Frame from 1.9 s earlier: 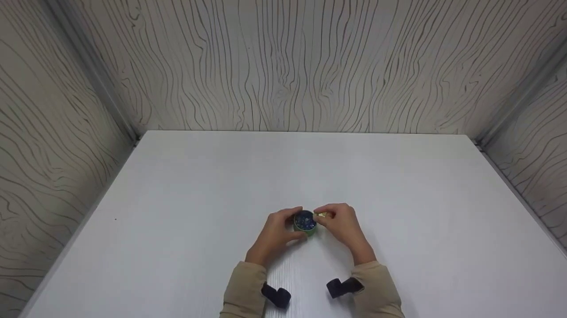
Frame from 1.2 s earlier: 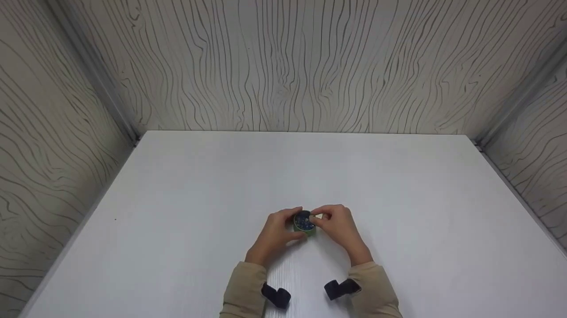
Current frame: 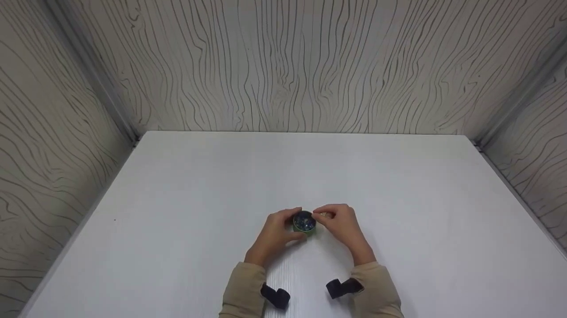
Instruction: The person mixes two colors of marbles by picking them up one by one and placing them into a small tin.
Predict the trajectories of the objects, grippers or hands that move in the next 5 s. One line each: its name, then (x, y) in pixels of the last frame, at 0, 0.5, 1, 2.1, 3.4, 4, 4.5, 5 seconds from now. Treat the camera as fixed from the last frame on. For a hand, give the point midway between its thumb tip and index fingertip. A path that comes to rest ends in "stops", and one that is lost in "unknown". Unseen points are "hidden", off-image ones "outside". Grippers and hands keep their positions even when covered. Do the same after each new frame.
right hand: (319, 222) (325, 219) (330, 217) stops

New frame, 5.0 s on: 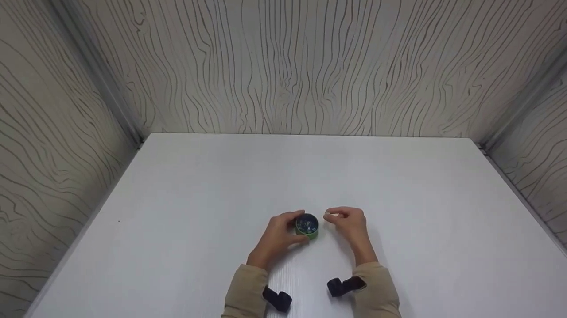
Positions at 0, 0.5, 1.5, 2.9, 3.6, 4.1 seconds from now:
pale glass marble: (327, 215) (328, 213) (321, 213) (315, 214) (309, 217) hidden
right hand: (333, 222) (334, 219) (327, 221) (321, 221) (314, 224) unknown

